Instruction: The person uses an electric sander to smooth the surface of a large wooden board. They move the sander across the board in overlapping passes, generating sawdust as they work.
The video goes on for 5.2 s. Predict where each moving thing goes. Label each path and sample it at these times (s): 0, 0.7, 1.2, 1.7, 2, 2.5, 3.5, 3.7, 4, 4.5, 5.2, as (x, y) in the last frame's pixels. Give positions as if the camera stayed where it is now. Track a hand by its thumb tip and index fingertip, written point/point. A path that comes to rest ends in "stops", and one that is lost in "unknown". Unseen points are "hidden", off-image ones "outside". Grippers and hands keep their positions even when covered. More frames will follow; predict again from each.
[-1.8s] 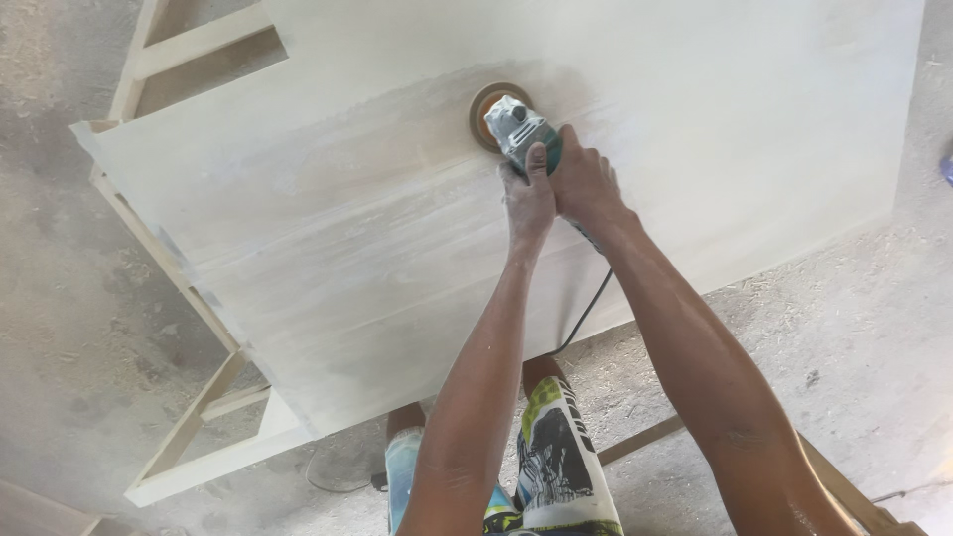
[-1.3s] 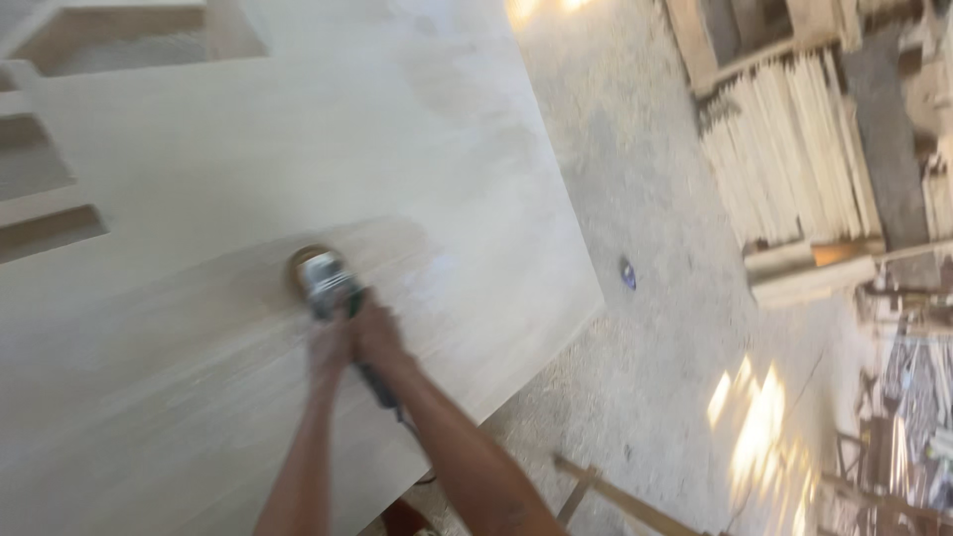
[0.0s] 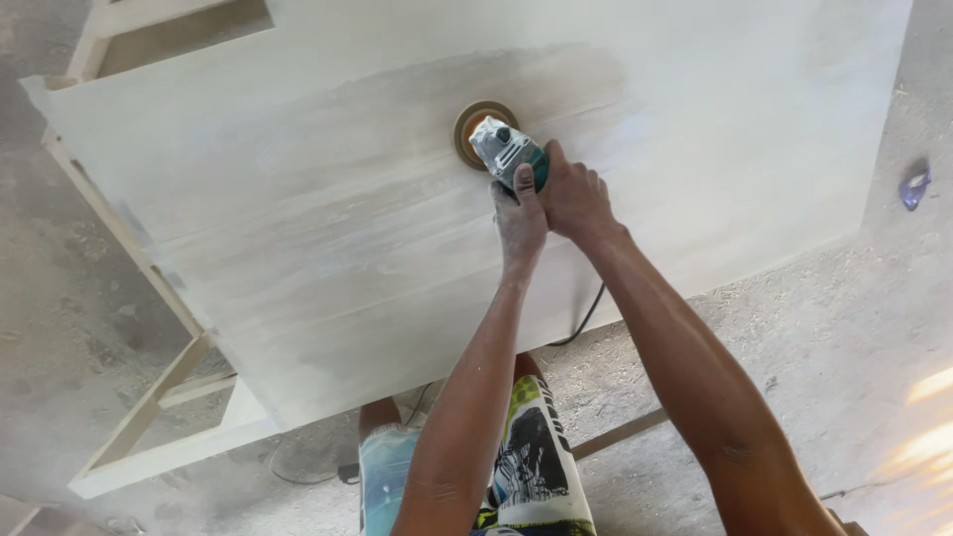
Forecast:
teal and silver corded disc sander: (515, 158) (640, 125) (295, 254) (376, 248) (468, 209) (642, 143) (650, 266) (743, 262) (827, 237) (793, 244) (630, 303)
left hand: (524, 166)/(514, 172) (662, 118)/(617, 138) (290, 277)/(303, 263) (374, 258)/(378, 244) (467, 216)/(466, 205) (658, 155)/(628, 155) (643, 283)/(640, 276) (758, 270)/(733, 258) (871, 252)/(815, 245) (819, 255)/(763, 252) (630, 318)/(613, 302)
right hand: (510, 178)/(548, 167) (617, 135)/(637, 128) (299, 279)/(328, 256) (374, 274)/(409, 248) (469, 224)/(501, 206) (646, 169)/(670, 160) (671, 279)/(690, 253) (753, 270)/(767, 252) (827, 252)/(834, 250) (793, 263)/(804, 255) (647, 316)/(663, 303)

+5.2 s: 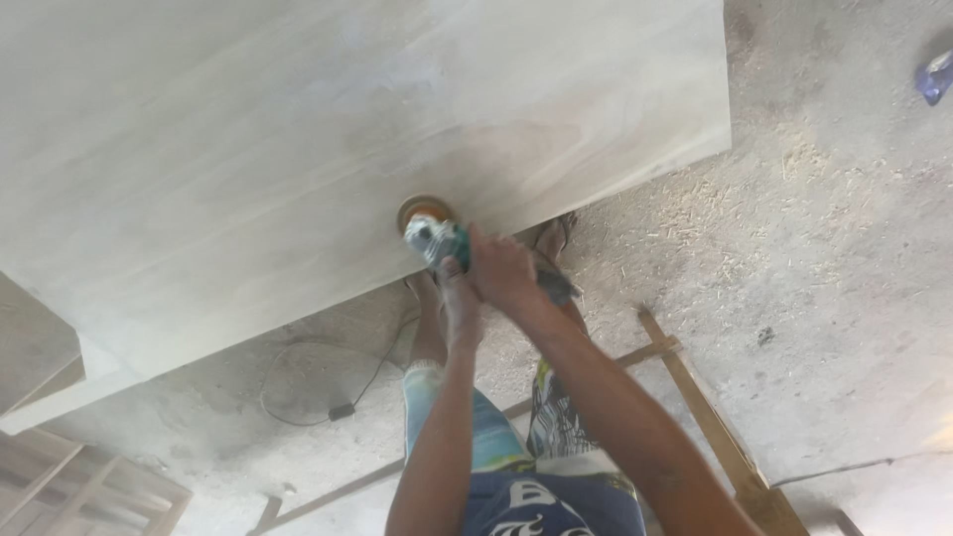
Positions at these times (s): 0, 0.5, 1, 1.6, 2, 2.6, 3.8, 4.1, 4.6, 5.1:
teal and silver corded disc sander: (445, 246) (536, 202) (411, 278) (555, 225) (698, 170) (479, 202) (626, 155) (694, 140) (635, 104) (315, 265)
left hand: (442, 261)/(452, 247) (543, 221)/(534, 215) (419, 291)/(425, 278) (562, 247)/(548, 235) (718, 184)/(682, 185) (481, 217)/(477, 212) (644, 172)/(613, 171) (720, 153)/(681, 154) (641, 111)/(612, 126) (309, 277)/(341, 261)
right hand: (450, 258)/(475, 243) (541, 221)/(570, 207) (441, 285)/(449, 272) (561, 243)/(586, 225) (700, 191)/(720, 181) (486, 221)/(513, 198) (632, 176)/(656, 166) (702, 158)/(721, 149) (618, 141)/(653, 121) (334, 279)/(346, 253)

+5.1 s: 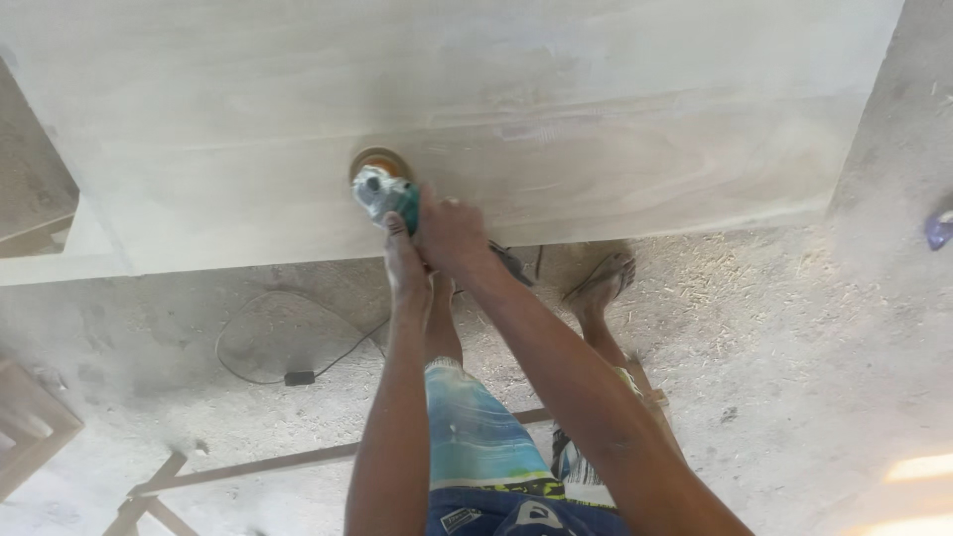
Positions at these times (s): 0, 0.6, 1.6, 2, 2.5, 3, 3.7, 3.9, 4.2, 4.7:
teal and silver corded disc sander: (396, 201) (514, 177) (408, 195) (511, 160) (676, 154) (801, 141) (816, 173) (687, 156) (469, 144) (528, 148)
left hand: (393, 211)/(415, 208) (521, 192)/(510, 182) (436, 219)/(414, 194) (511, 174)/(504, 176) (688, 164)/(652, 169) (827, 149)/(762, 167) (841, 174)/(775, 189) (703, 166)/(677, 187) (465, 154)/(476, 170) (527, 153)/(519, 157)
right hand: (413, 222)/(432, 200) (521, 201)/(547, 187) (426, 224)/(445, 199) (508, 187)/(540, 179) (673, 177)/(698, 174) (791, 165)/(806, 168) (798, 191)/(809, 194) (688, 175)/(710, 176) (478, 172)/(505, 149) (526, 169)/(558, 158)

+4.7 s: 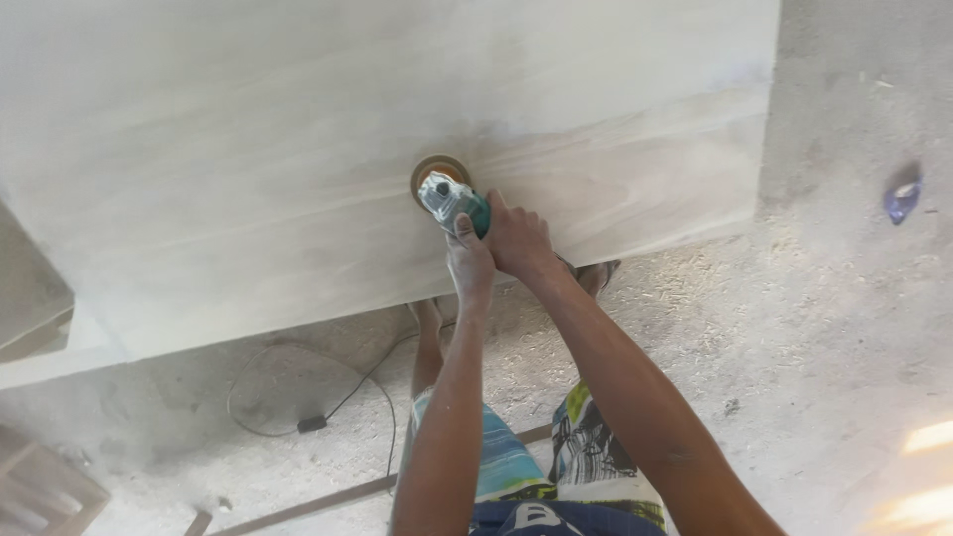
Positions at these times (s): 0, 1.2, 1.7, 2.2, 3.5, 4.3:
teal and silver corded disc sander: (462, 207) (736, 138) (707, 165) (373, 188) (654, 141) (751, 102)
left hand: (459, 214)/(460, 212) (759, 142)/(712, 161) (716, 172)/(672, 187) (376, 200)/(388, 203) (670, 146)/(643, 161) (776, 100)/(719, 120)
right hand: (461, 228)/(490, 212) (733, 158)/(746, 160) (695, 187)/(712, 182) (399, 220)/(412, 190) (653, 162)/(679, 163) (746, 129)/(763, 125)

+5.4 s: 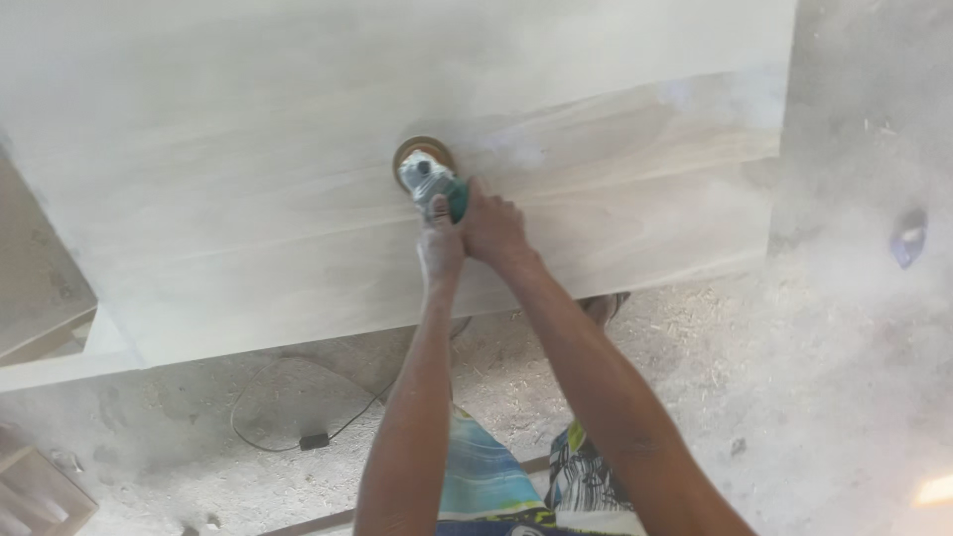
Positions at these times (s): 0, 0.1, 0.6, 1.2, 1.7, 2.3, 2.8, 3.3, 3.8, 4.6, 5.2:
teal and silver corded disc sander: (439, 191) (403, 195) (501, 179) (631, 154) (737, 131) (715, 168) (509, 211) (671, 195) (777, 190) (656, 232) (645, 164)
left hand: (441, 199)/(447, 208) (400, 198)/(409, 200) (505, 183)/(502, 188) (639, 158)/(617, 174) (763, 134)/(714, 153) (725, 167)/(679, 190) (512, 222)/(510, 224) (691, 202)/(659, 213) (794, 191)/(735, 206) (669, 244)/(643, 238) (645, 170)/(607, 192)
right hand: (447, 215)/(474, 193) (406, 218)/(439, 193) (500, 197)/(534, 188) (627, 175)/(656, 174) (732, 158)/(751, 151) (699, 179)/(713, 175) (512, 238)/(539, 220) (665, 220)/(692, 216) (759, 207)/(772, 198) (659, 256)/(678, 242) (626, 182)/(645, 176)

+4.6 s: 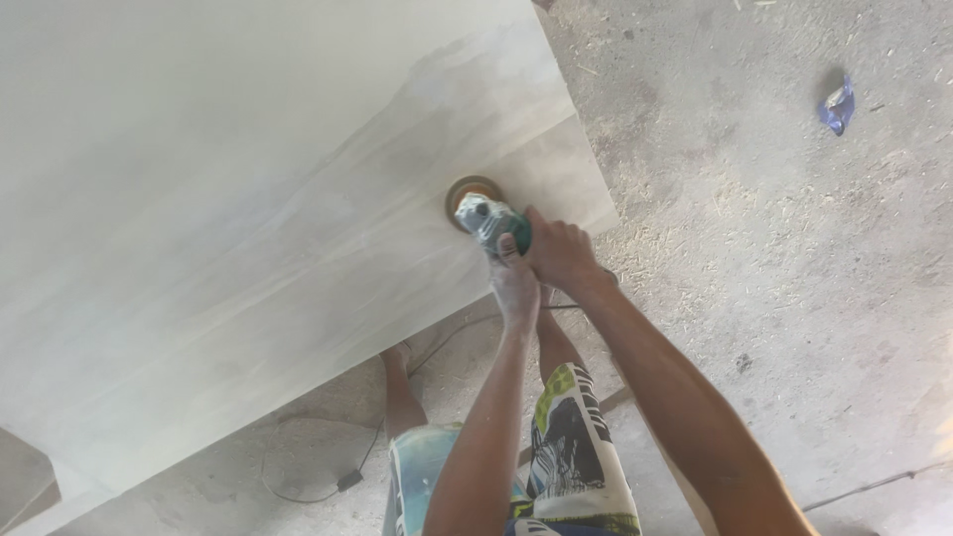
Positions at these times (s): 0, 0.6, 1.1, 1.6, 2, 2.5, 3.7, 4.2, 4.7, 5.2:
teal and silver corded disc sander: (499, 226) (456, 169) (175, 298) (317, 214) (415, 146) (541, 92) (182, 266) (346, 168) (460, 85) (551, 30)
left hand: (504, 239)/(498, 232) (452, 177)/(448, 201) (169, 309)/(209, 295) (313, 222)/(338, 218) (423, 152)/(429, 162) (547, 89)/(532, 114) (187, 276)/(234, 271) (348, 174)/(362, 174) (471, 87)/(469, 109) (557, 24)/(540, 64)
right hand: (508, 250)/(526, 227) (439, 195)/(463, 179) (182, 322)/(207, 288) (318, 234)/(347, 208) (423, 173)/(450, 149) (541, 114)/(564, 108) (199, 290)/(213, 258) (342, 191)/(380, 166) (460, 113)/(493, 100) (546, 73)/(570, 48)

